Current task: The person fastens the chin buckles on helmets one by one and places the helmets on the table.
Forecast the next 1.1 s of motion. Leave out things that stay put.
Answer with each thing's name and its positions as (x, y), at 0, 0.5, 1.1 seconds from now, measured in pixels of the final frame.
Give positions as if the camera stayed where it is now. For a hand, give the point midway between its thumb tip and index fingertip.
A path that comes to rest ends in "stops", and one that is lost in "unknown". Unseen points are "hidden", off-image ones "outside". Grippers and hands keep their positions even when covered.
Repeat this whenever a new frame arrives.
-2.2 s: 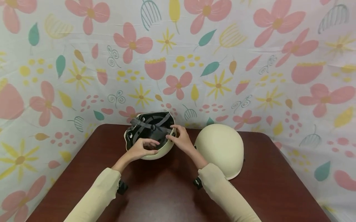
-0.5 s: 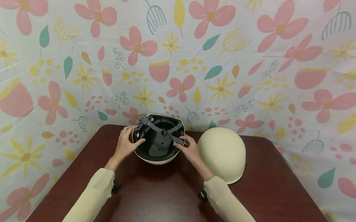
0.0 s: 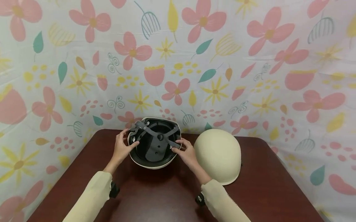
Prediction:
cream helmet with chin strap: (155, 143) (155, 148) (156, 155)
left hand: (139, 135) (138, 143) (139, 150)
right hand: (180, 145) (182, 149) (185, 154)

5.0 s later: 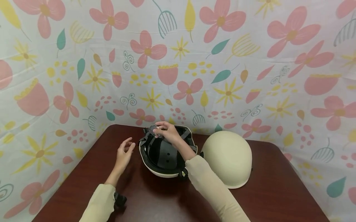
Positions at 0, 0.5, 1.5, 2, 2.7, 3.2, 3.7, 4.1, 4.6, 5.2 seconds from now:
left hand: (139, 141) (143, 138) (144, 137) (145, 134) (146, 135) (148, 136) stops
right hand: (160, 127) (162, 128) (165, 133) (166, 137) (161, 138) (158, 137) (164, 148) (165, 157) (165, 166) (163, 162)

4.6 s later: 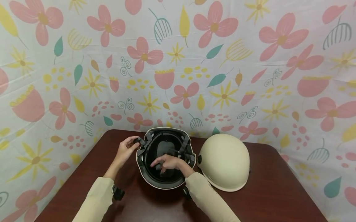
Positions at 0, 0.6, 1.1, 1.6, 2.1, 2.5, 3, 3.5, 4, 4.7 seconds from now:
cream helmet with chin strap: (165, 158) (165, 157) (164, 154) (164, 154) (164, 153) (165, 152) stops
left hand: (145, 140) (146, 141) (145, 140) (145, 136) (146, 132) (149, 133) (154, 137) (156, 138) (158, 140) (162, 142)
right hand: (163, 169) (161, 165) (159, 152) (163, 145) (165, 140) (164, 139) (167, 133) (166, 135) (166, 138) (166, 139)

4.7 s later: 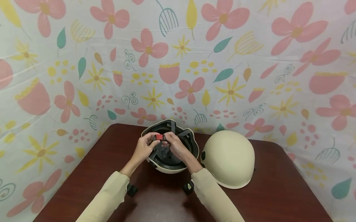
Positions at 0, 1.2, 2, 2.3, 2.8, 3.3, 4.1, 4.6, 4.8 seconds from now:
cream helmet with chin strap: (170, 147) (168, 147) (169, 148) (168, 148) (160, 145) (161, 144) (168, 143) (164, 143) (162, 143)
left hand: (166, 138) (156, 141) (152, 150) (151, 149) (146, 142) (147, 139) (157, 137) stops
right hand: (170, 135) (182, 131) (196, 135) (195, 136) (188, 141) (177, 143) (165, 157) (169, 149) (170, 147)

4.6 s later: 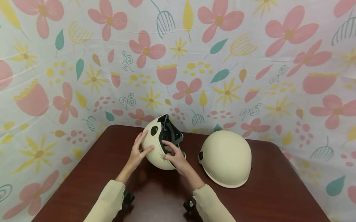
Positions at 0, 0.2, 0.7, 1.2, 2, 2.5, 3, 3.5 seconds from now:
cream helmet with chin strap: (162, 142) (160, 143) (158, 144) (159, 144) (155, 140) (156, 140) (156, 141) hidden
left hand: (155, 138) (153, 138) (150, 140) (151, 141) (145, 139) stops
right hand: (167, 149) (167, 147) (169, 139) (162, 128) (172, 131) (175, 132) (177, 133) unknown

